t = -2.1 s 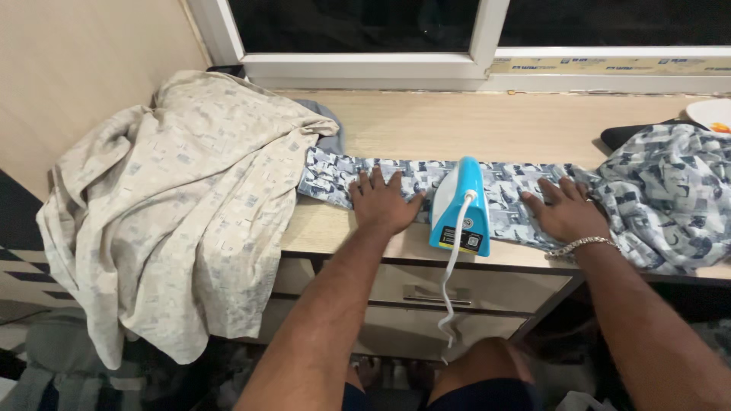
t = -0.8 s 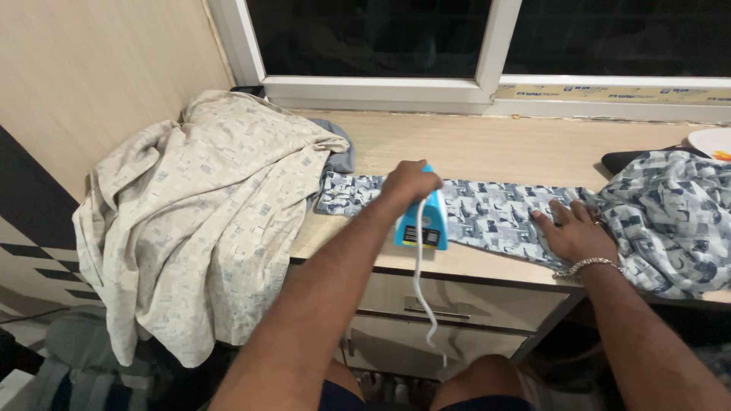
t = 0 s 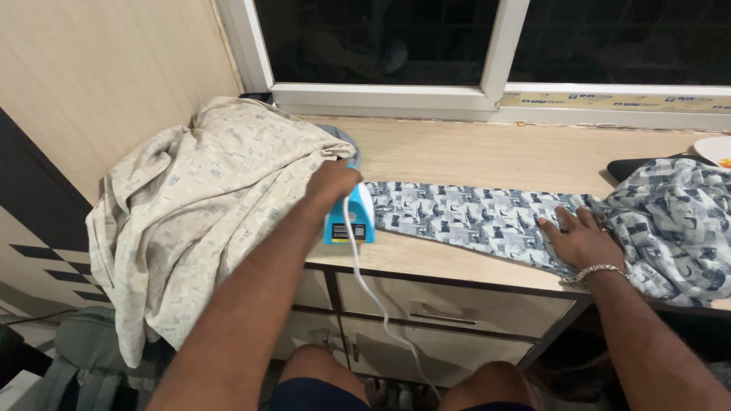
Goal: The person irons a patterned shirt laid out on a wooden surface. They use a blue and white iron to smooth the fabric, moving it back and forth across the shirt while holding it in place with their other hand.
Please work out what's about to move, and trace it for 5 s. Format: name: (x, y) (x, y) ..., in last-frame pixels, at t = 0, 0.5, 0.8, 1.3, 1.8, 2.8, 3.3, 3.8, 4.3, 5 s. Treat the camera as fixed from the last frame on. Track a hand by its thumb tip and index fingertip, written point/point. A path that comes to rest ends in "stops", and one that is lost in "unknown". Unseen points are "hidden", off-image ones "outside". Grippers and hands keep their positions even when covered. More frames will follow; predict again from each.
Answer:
blue and white iron: (351, 212) (328, 215) (389, 193) (418, 220) (418, 213) (392, 209) (401, 224) (443, 216) (466, 227) (472, 229)
left hand: (358, 178)/(350, 168) (338, 183)/(334, 174) (397, 159)/(388, 142) (436, 190)/(425, 170) (435, 181)/(422, 163) (404, 177)/(394, 163) (416, 189)/(405, 172) (465, 182)/(450, 165) (489, 191)/(473, 175) (389, 219)/(373, 198)

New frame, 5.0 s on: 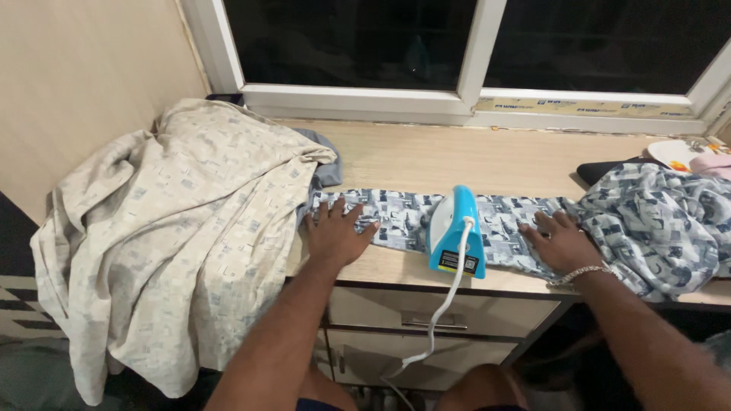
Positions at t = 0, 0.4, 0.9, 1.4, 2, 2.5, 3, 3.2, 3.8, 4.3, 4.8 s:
blue and white iron: (457, 234) (454, 233) (486, 237) (508, 234) (518, 229) (519, 228) (538, 232) (544, 229) (576, 246) (462, 233) (442, 244)
left hand: (376, 227)/(358, 205) (372, 226)/(353, 202) (372, 227)/(353, 204) (372, 227)/(352, 204) (368, 228)/(352, 205) (397, 228)/(379, 207) unknown
right hand: (522, 228)/(537, 214) (442, 201)/(472, 182) (483, 226)/(492, 201) (514, 219)/(524, 201) (527, 208)/(544, 199) (525, 212)/(546, 196) (549, 212)/(566, 204) (557, 205)/(570, 202) (572, 216)/(588, 215) (452, 211)/(477, 201) (430, 218)/(453, 205)

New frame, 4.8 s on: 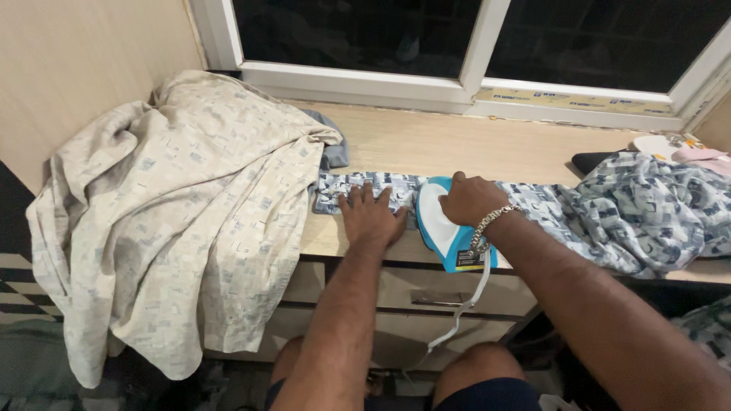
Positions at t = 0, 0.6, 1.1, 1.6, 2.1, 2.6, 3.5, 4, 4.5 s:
blue and white iron: (452, 225) (510, 228) (532, 228) (552, 232) (517, 209) (442, 216) (523, 212) (551, 219) (570, 220)
right hand: (442, 198)/(464, 186) (506, 199)/(525, 186) (528, 201)/(550, 190) (556, 207)/(573, 197) (515, 183)/(531, 172) (431, 189)/(445, 175) (521, 187)/(536, 173) (546, 192)/(564, 175) (569, 191)/(590, 181)

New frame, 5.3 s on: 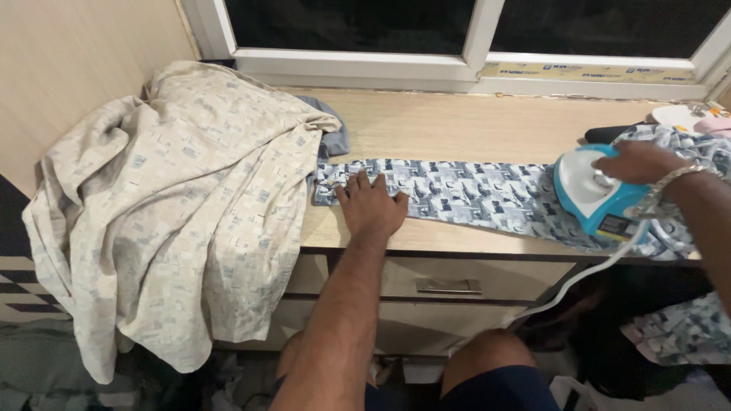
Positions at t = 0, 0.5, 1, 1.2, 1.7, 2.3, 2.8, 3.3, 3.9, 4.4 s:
blue and white iron: (597, 192) (485, 213) (534, 217) (562, 216) (586, 213) (590, 214) (589, 211) (590, 213) (506, 202) (443, 213)
left hand: (400, 194)/(377, 175) (400, 190)/(377, 173) (400, 192)/(376, 172) (401, 193)/(378, 173) (401, 193)/(377, 174) (400, 193)/(377, 173) (400, 194)/(376, 175) (401, 196)/(376, 175) (400, 194)/(376, 173) (382, 188)/(380, 175)
right hand: (592, 166)/(609, 156) (474, 188)/(489, 165) (527, 189)/(546, 168) (559, 187)/(579, 169) (584, 185)/(606, 170) (588, 182)/(609, 177) (587, 182)/(609, 178) (587, 184)/(608, 182) (492, 175)/(507, 161) (424, 187)/(440, 165)

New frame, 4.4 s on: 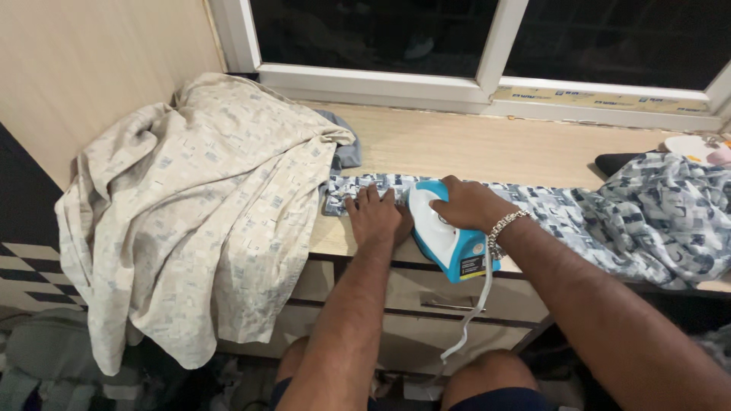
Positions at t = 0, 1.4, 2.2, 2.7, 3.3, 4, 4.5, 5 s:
blue and white iron: (450, 229) (464, 219) (478, 213) (490, 225) (488, 219) (496, 225) (497, 218) (504, 221)
left hand: (392, 203)/(391, 191) (416, 211)/(386, 190) stops
right hand: (433, 204)/(449, 184) (452, 193)/(470, 175) (466, 186)/(484, 172) (480, 202)/(498, 183) (477, 192)/(496, 193) (485, 199)/(506, 198) (487, 190)/(507, 190) (495, 192)/(515, 193)

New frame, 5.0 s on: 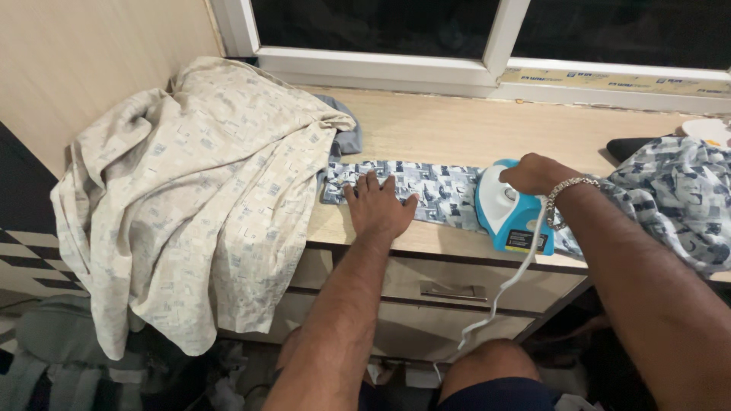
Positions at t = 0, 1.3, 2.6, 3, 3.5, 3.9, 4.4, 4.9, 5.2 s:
blue and white iron: (512, 208) (540, 208) (584, 220) (610, 225) (630, 233) (583, 199) (440, 206) (462, 210) (507, 210)
blue-grey patterned shirt: (632, 200) (632, 200) (632, 200) (632, 200) (632, 200) (632, 200) (615, 212) (612, 209) (639, 208)
left hand: (415, 198)/(388, 179) (416, 198)/(390, 178) (416, 199)/(390, 179) (421, 203)/(395, 184) (415, 197)/(387, 177) (413, 202)/(381, 179) (388, 202)/(370, 179) stops
right hand: (503, 178)/(524, 178) (535, 176)/(555, 179) (578, 189)/(600, 189) (609, 193)/(628, 198) (627, 208)/(648, 201) (565, 172)/(583, 148) (423, 177)/(437, 157) (449, 181)/(461, 164) (496, 179)/(512, 164)

